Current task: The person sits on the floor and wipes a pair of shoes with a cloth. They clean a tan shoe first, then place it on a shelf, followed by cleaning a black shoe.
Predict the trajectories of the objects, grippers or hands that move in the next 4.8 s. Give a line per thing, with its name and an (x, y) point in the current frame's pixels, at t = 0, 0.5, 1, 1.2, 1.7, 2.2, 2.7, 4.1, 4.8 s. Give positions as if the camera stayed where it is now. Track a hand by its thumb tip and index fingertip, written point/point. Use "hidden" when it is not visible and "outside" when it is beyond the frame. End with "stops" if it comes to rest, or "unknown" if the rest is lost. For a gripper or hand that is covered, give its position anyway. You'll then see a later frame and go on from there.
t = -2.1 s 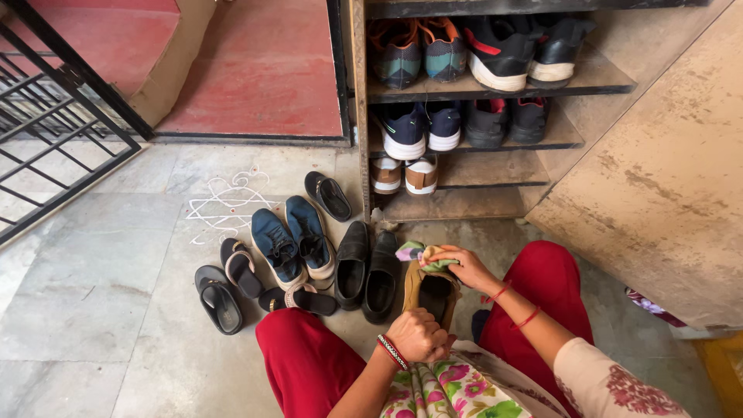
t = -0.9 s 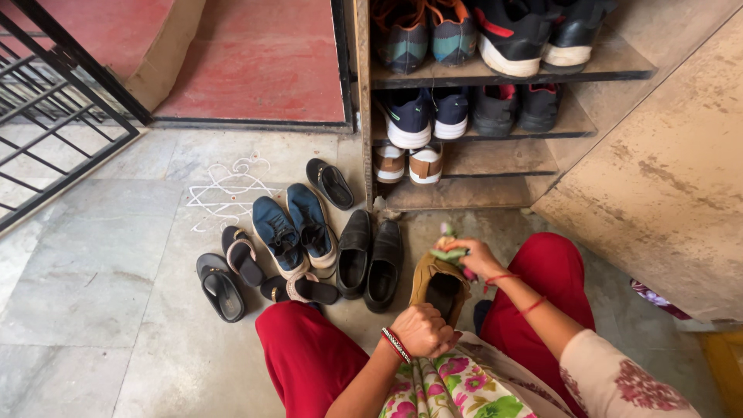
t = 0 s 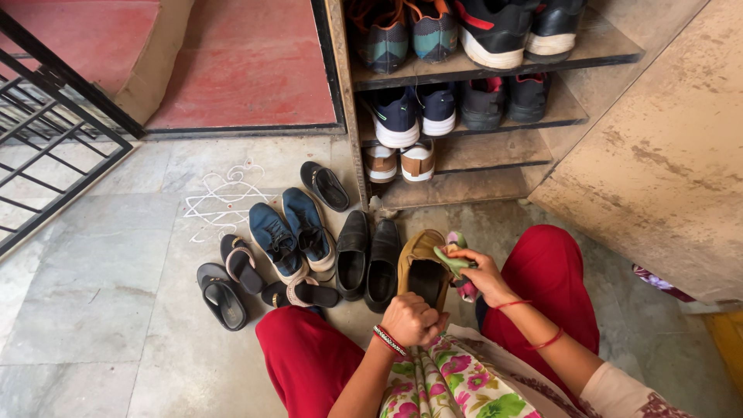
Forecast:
tan loafer shoe: (424, 276) (412, 281) (402, 291) (400, 283) (397, 284) (396, 286) (424, 295) (445, 293) (422, 267)
multicolored cleaning cloth: (456, 262) (432, 261) (407, 271) (418, 243) (427, 246) (393, 264) (434, 255) (438, 238) (444, 235)
left hand: (444, 317)/(425, 324) (422, 288)/(407, 305) (383, 274)/(392, 295) (376, 286)/(384, 285) (370, 279)/(388, 282) (370, 280)/(386, 288) (443, 328)/(411, 318) (454, 344)/(436, 343) (441, 328)/(428, 329)
right hand: (461, 273)/(450, 257) (440, 273)/(430, 257) (417, 290)/(409, 282) (432, 265)/(423, 254) (431, 263)/(426, 258) (417, 282)/(410, 279) (452, 262)/(444, 260) (454, 237)/(437, 233) (460, 250)/(446, 240)

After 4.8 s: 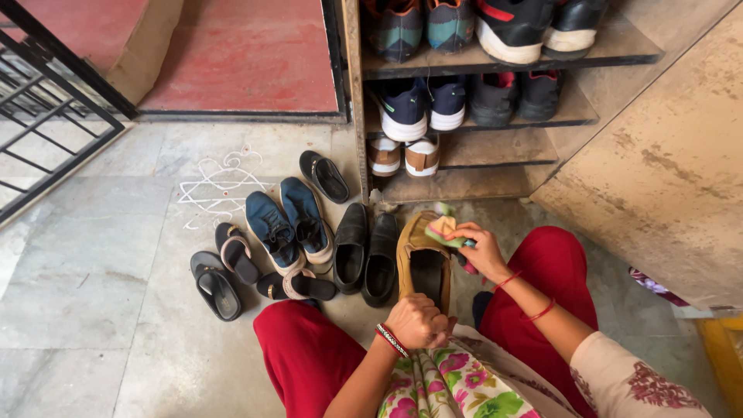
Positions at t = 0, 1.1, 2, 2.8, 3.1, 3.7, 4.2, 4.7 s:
tan loafer shoe: (425, 265) (445, 288) (453, 291) (440, 282) (425, 275) (414, 275) (404, 274) (400, 292)
multicolored cleaning cloth: (447, 232) (427, 237) (441, 235) (442, 227) (426, 225) (435, 226) (417, 244) (402, 235)
left hand: (443, 327)/(430, 327) (452, 344)/(439, 340) (454, 344)/(441, 339) (446, 322)/(427, 329) (433, 293)/(415, 305) (419, 293)/(399, 301) (407, 251)/(397, 270) (386, 251)/(389, 261)
right hand: (463, 248)/(449, 238) (448, 242)/(438, 240) (459, 238)/(445, 235) (461, 237)/(452, 232) (441, 240)/(434, 235) (443, 244)/(439, 236) (430, 257)/(420, 246) (414, 266)/(402, 256)

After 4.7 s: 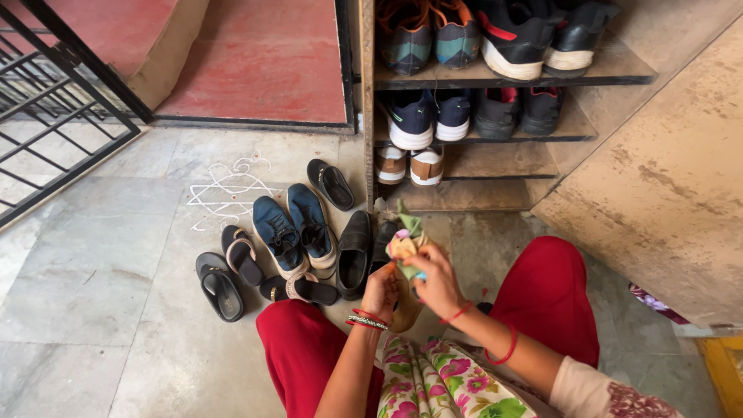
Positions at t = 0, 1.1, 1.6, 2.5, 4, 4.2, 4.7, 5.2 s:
tan loafer shoe: (403, 302) (389, 263) (392, 275) (388, 280) (388, 295) (388, 285) (393, 287) (399, 283)
multicolored cleaning cloth: (406, 245) (403, 296) (391, 254) (391, 259) (399, 278) (411, 269) (412, 264) (416, 254)
left hand: (390, 261)/(393, 271) (346, 250)/(388, 240) (354, 254)/(390, 245) (355, 252)/(389, 244) (360, 254)/(380, 277) (371, 256)/(382, 277) (394, 276)/(390, 296) (412, 309)/(385, 312)
right hand: (418, 276)/(405, 266) (425, 313)/(408, 295) (396, 278)/(386, 248) (408, 273)/(387, 243) (407, 293)/(411, 274) (413, 274)/(415, 272) (414, 272)/(414, 264) (417, 265)/(416, 256)

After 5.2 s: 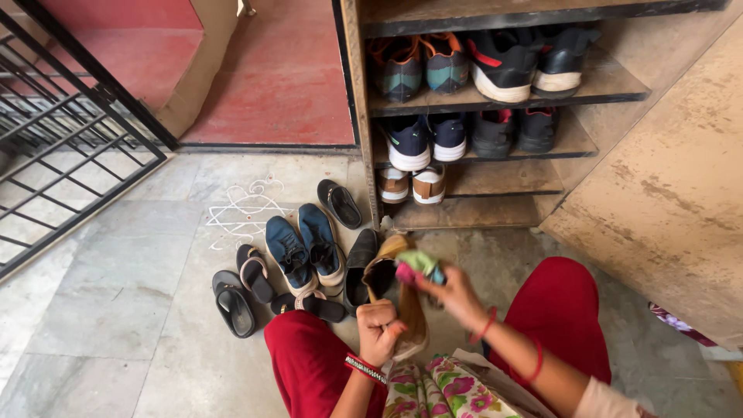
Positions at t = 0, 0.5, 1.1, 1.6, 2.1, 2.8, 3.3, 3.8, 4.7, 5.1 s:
tan loafer shoe: (397, 297) (426, 294) (425, 303) (436, 309) (434, 320) (423, 311) (413, 305) (404, 288) (391, 282) (386, 289)
multicolored cleaning cloth: (418, 268) (442, 228) (432, 237) (437, 244) (418, 285) (425, 257) (436, 272) (438, 252) (420, 278) (405, 312)
left hand: (409, 324)/(384, 326) (452, 362)/(421, 367) (433, 381)/(414, 376) (435, 385)/(425, 375) (431, 379)/(420, 370) (421, 382)/(409, 371) (410, 378)/(397, 368) (419, 345)/(393, 362) (405, 300)/(384, 313) (363, 283)/(371, 304)
right hand: (419, 280)/(418, 270) (443, 235)/(452, 229) (434, 244)/(441, 239) (445, 249)/(437, 236) (423, 285)/(410, 276) (429, 264)/(417, 255) (443, 285)/(430, 269) (442, 264)/(437, 258) (424, 292)/(419, 272) (430, 319)/(404, 309)

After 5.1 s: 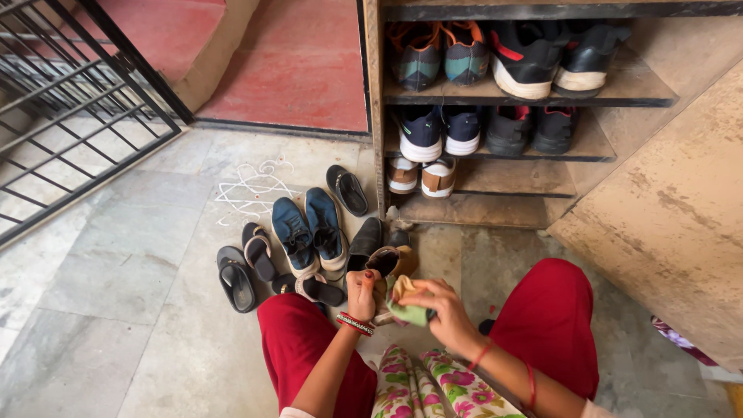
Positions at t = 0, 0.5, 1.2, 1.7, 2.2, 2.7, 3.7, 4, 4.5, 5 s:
tan loafer shoe: (390, 279) (385, 289) (395, 294) (389, 270) (385, 267) (390, 282) (385, 269) (387, 271) (384, 296) (393, 295)
multicolored cleaning cloth: (407, 303) (406, 294) (398, 273) (423, 285) (405, 291) (392, 261) (403, 294) (410, 314) (386, 293) (419, 258)
left hand: (367, 271)/(374, 292) (365, 266)/(376, 287) (361, 258)/(396, 257) (345, 258)/(381, 256) (340, 263)/(378, 256) (354, 263)/(390, 258) (330, 263)/(374, 262) (342, 266)/(379, 254) (350, 269)/(390, 266) (343, 280)/(379, 284)
right hand: (431, 312)/(406, 300) (433, 307)/(401, 293) (414, 295)/(397, 280) (441, 299)/(425, 286) (419, 309)/(397, 296) (398, 283)/(395, 259) (407, 309)/(400, 300) (426, 329)/(409, 310) (408, 307)/(388, 294) (434, 261)/(430, 247)

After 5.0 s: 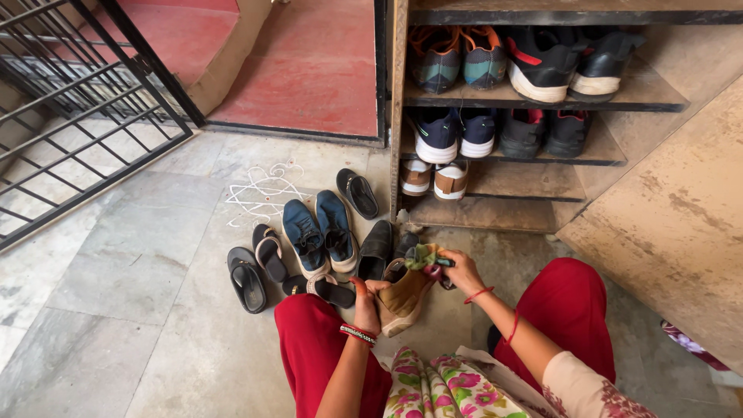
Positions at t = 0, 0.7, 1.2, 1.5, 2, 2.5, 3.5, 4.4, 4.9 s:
tan loafer shoe: (401, 296) (404, 302) (422, 303) (429, 306) (439, 298) (441, 302) (439, 292) (445, 297) (437, 293)
multicolored cleaning cloth: (426, 260) (423, 262) (420, 274) (432, 271) (408, 297) (450, 264) (483, 247) (465, 258) (458, 268)
left hand: (351, 280)/(386, 286) (361, 289)/(393, 298) (438, 335)/(407, 331) (441, 360)/(425, 353) (440, 352)/(431, 345) (442, 353)/(431, 347) (450, 338)/(429, 343) (452, 345)/(432, 348) (449, 339)/(428, 344)
right hand: (441, 264)/(437, 250) (439, 273)/(434, 259) (448, 284)/(438, 275) (445, 271)/(442, 265) (431, 289)/(410, 288) (466, 272)/(463, 261) (501, 261)/(482, 249) (463, 258)/(470, 251) (461, 269)/(460, 263)

